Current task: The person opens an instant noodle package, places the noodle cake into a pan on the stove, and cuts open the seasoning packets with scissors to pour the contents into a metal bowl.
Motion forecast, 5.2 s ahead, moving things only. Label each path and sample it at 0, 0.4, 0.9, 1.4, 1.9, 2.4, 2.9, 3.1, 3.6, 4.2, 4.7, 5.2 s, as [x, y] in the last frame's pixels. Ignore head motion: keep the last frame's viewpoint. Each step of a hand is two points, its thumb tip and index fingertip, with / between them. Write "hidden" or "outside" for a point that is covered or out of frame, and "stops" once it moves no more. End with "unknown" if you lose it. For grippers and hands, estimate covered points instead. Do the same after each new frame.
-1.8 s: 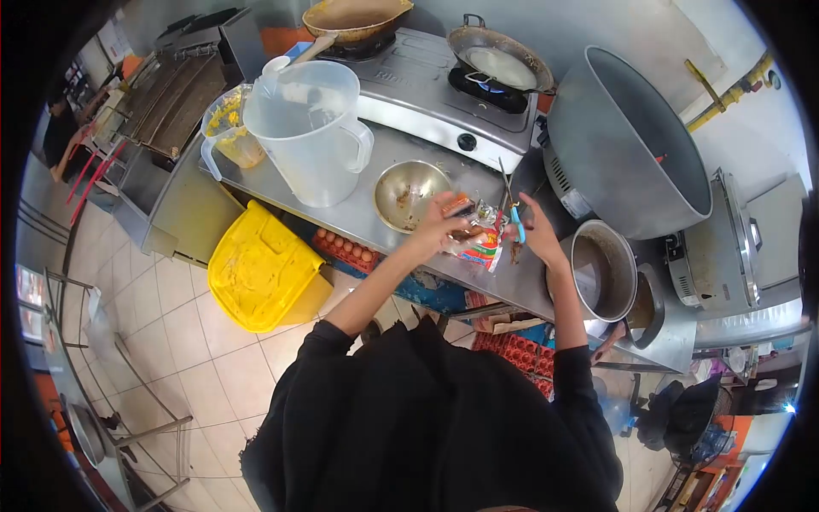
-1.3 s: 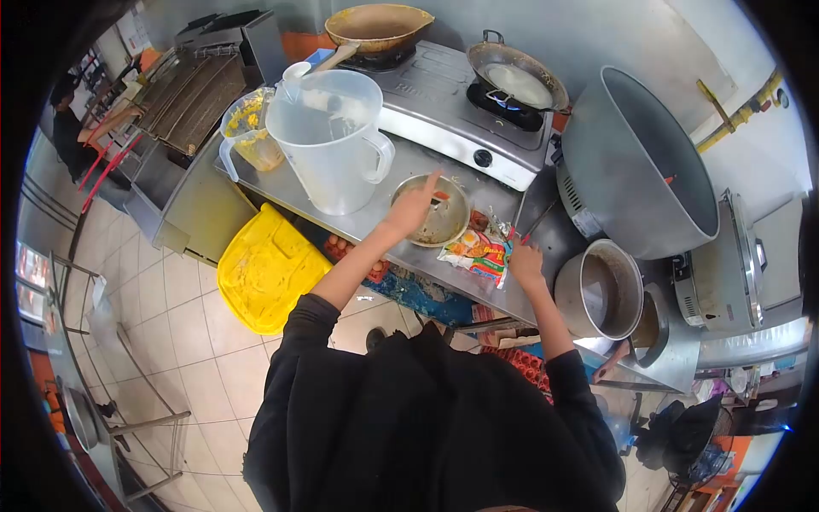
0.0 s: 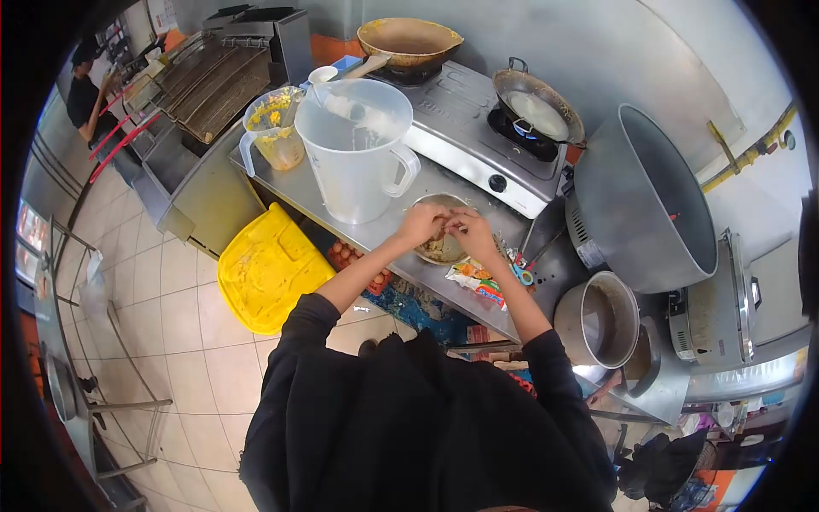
instant noodle package: [480, 278] [480, 278] [480, 278] [480, 278] [480, 278] [480, 278] [482, 272] [481, 273] [479, 276] [480, 282] [488, 280] [499, 283]
clear sachet of red and dark sauce: [448, 225] [446, 226] [451, 226] [450, 229] [453, 232] [457, 232] [490, 243] stops
small yellow oil sachet: hidden hidden hidden hidden hidden hidden [523, 247] [535, 280] [537, 265] [486, 260] stops
left hand: [442, 220]/[445, 213] [439, 225]/[443, 216] [443, 221]/[448, 218] [445, 224]/[450, 222] [446, 226]/[449, 224] [455, 241]/[459, 235] [502, 306]/[501, 292] [503, 296]/[499, 285] [485, 292]/[479, 290] [476, 282]/[469, 282] [487, 288]/[487, 278] [487, 300]/[482, 272]
right hand: [451, 227]/[451, 223] [453, 225]/[453, 221] [450, 227]/[457, 222] [449, 231]/[452, 226] [447, 237]/[450, 231] [458, 238]/[461, 232] [531, 250]/[524, 242] [543, 281]/[536, 272] [539, 272]/[537, 264] [506, 273]/[507, 268] [506, 291]/[499, 278] [549, 259]/[548, 240]

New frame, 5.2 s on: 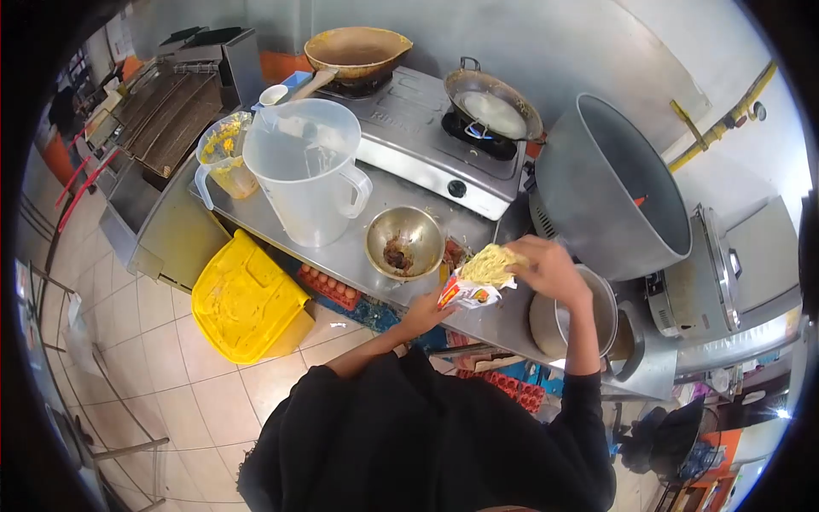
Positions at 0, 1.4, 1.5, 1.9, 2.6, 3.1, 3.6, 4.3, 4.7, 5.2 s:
blue-handled scissors: [487, 270] [487, 270] [487, 270] [487, 270] [487, 270] [487, 270] [485, 260] [480, 262] [471, 262] [472, 264]
instant noodle package: [468, 291] [411, 299] [406, 302] [389, 300] [399, 307] [425, 313] [430, 320] [426, 319] [437, 317] [454, 296]
dry noodle cake: [490, 265] [512, 100] [512, 100] [512, 100] [512, 100] hidden hidden hidden hidden hidden
wire mesh strainer: hidden [483, 102] [486, 104] [507, 90] [481, 103] [497, 106] stops
silver foil seasoning sachet: [472, 261] [472, 261] [472, 261] [472, 261] [472, 261] [472, 261] [472, 261] [473, 261] [468, 259] [476, 239]
left hand: [457, 310]/[449, 282] [404, 329]/[392, 312] [401, 332]/[388, 316] [384, 331]/[369, 316] [395, 337]/[381, 318] [415, 341]/[402, 320] [418, 346]/[408, 324] [414, 344]/[402, 329] [417, 346]/[409, 328] [436, 327]/[434, 305]
right hand: [514, 268]/[511, 248] [558, 66]/[542, 81] [582, 69]/[562, 83] [630, 120]/[608, 120] [498, 110]/[500, 118] [485, 256]/[496, 241] [465, 270]/[469, 260] [472, 262]/[473, 253] [473, 256]/[472, 250] [496, 235]/[498, 233]

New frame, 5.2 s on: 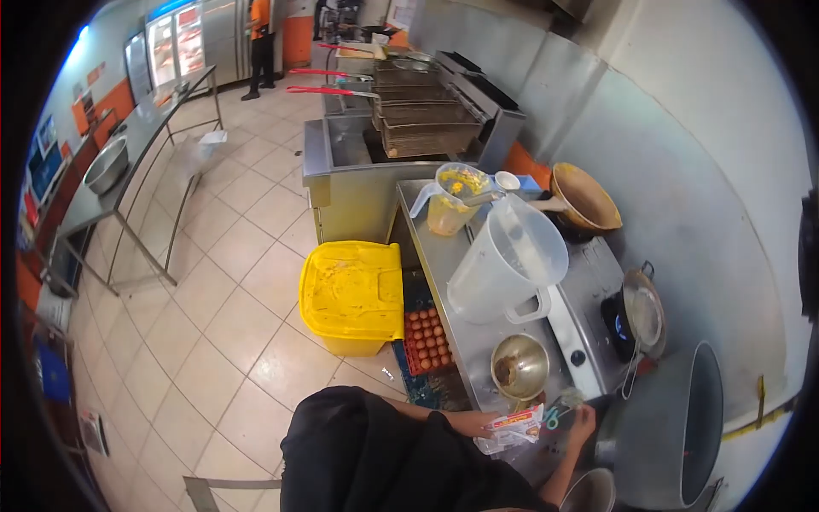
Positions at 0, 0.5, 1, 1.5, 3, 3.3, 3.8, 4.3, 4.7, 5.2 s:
blue-handled scissors: [554, 415] hidden hidden hidden hidden [548, 415] [567, 433] [499, 444] [506, 449] [512, 458]
instant noodle package: [512, 429] [563, 400] [554, 395] stops
silver foil seasoning sachet: [568, 401] [589, 435] [592, 443] [514, 422] [493, 411] [495, 408] [507, 400] [530, 410] [526, 423] [528, 437]
left hand: [492, 438]/[503, 422] [564, 406]/[562, 385] [541, 401]/[546, 394] [518, 411]/[517, 401] [486, 411]/[488, 404] [487, 408]/[489, 403] [501, 399]/[502, 394] [525, 409]/[526, 400] [520, 425]/[522, 410] [522, 440]/[526, 428]
right hand: [578, 409]/[580, 409] [611, 430]/[607, 436] [579, 420]/[574, 426] [525, 407]/[527, 408] [549, 415]/[556, 411] [549, 413]/[549, 413] [559, 442]/[571, 436] [486, 456]/[510, 443] [498, 458]/[509, 446] [507, 464]/[514, 453]

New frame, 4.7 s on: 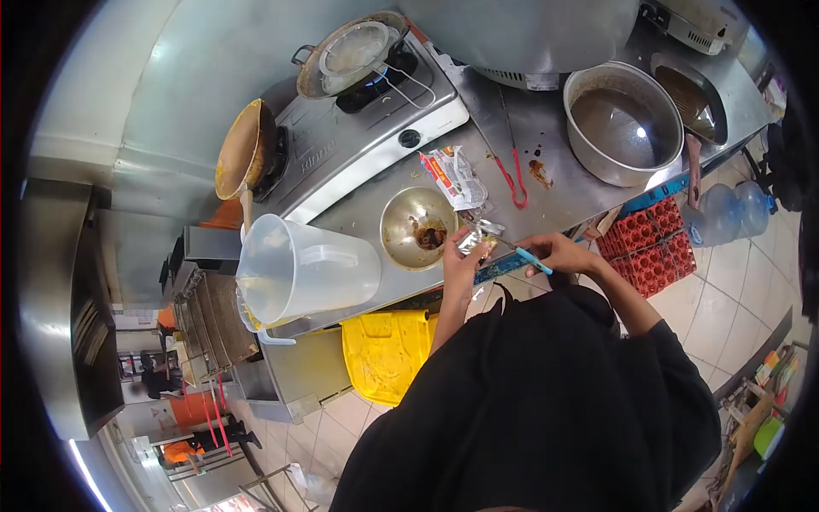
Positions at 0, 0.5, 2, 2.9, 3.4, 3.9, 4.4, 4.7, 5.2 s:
blue-handled scissors: [520, 251] [534, 238] [534, 213] [563, 210] stops
silver foil seasoning sachet: [479, 237] [502, 225] [406, 236] [414, 238] [414, 226] [413, 223] [415, 223] [413, 218] [467, 149]
left hand: [483, 241]/[467, 231] [508, 231]/[494, 217] [412, 250]/[397, 228] [414, 241]/[403, 222] [405, 238]/[399, 230] [408, 238]/[404, 228] [409, 236]/[410, 224] [407, 226]/[395, 203] [429, 168]/[411, 154]
right hand: [525, 275]/[515, 248] [536, 258]/[526, 237] [543, 215]/[533, 204] [422, 226]/[419, 225] [433, 213]/[433, 211] [433, 219]/[431, 216] [429, 221]/[431, 215] [427, 219]/[431, 210] [469, 144]/[461, 144]

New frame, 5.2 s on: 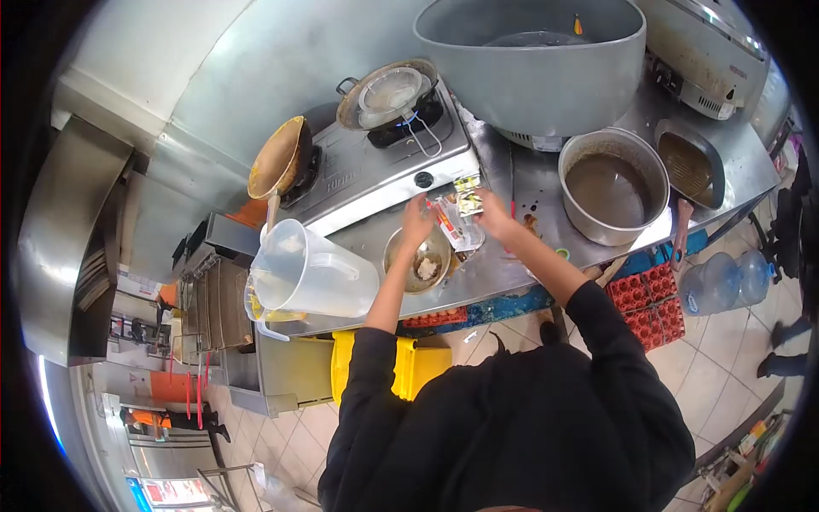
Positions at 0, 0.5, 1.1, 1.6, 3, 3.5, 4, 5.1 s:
instant noodle package: [457, 221] [465, 227] [467, 220] [481, 228] [486, 239] stops
silver foil seasoning sachet: [468, 196] [505, 189] [474, 206] hidden hidden hidden hidden hidden
clear sachet of red and dark sauce: hidden hidden hidden hidden [452, 222] [461, 185] [467, 307] [461, 330]
left hand: [435, 208]/[422, 193] [457, 210]/[457, 202] [456, 232]/[460, 227] [471, 239]/[474, 232] [424, 329]/[421, 322] [433, 331]/[434, 324] [456, 304]/[455, 295] [462, 336]/[464, 334]
right hand: [470, 192]/[464, 191] [516, 187]/[512, 186] [485, 192]/[473, 188] [478, 220]/[476, 218] [449, 225]/[444, 225] [473, 195]/[471, 191] [466, 296]/[465, 290] [459, 328]/[464, 334]

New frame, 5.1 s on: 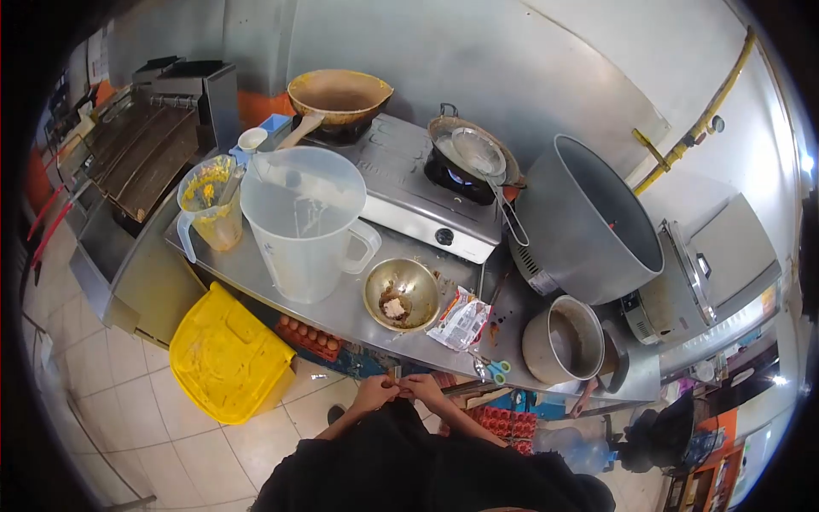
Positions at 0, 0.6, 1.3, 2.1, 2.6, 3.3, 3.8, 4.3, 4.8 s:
clear sachet of red and dark sauce: [397, 381] [397, 386] [399, 382] [390, 372] [392, 371] [389, 362] [384, 358] [390, 356] [394, 357]
left hand: [397, 388]/[393, 386] [396, 396]/[393, 396] [397, 387]/[396, 384] [383, 367]/[379, 365] [381, 360]/[381, 360] [375, 368]/[376, 341] [385, 371]/[383, 343] [387, 370]/[390, 347] [388, 371]/[395, 340]
right hand: [398, 379]/[396, 386] [401, 387]/[396, 391] [402, 387]/[402, 389] [391, 390]/[399, 375] [383, 380]/[386, 359] [380, 373]/[378, 363] [385, 371]/[383, 353] [395, 371]/[389, 358] [404, 365]/[402, 353]

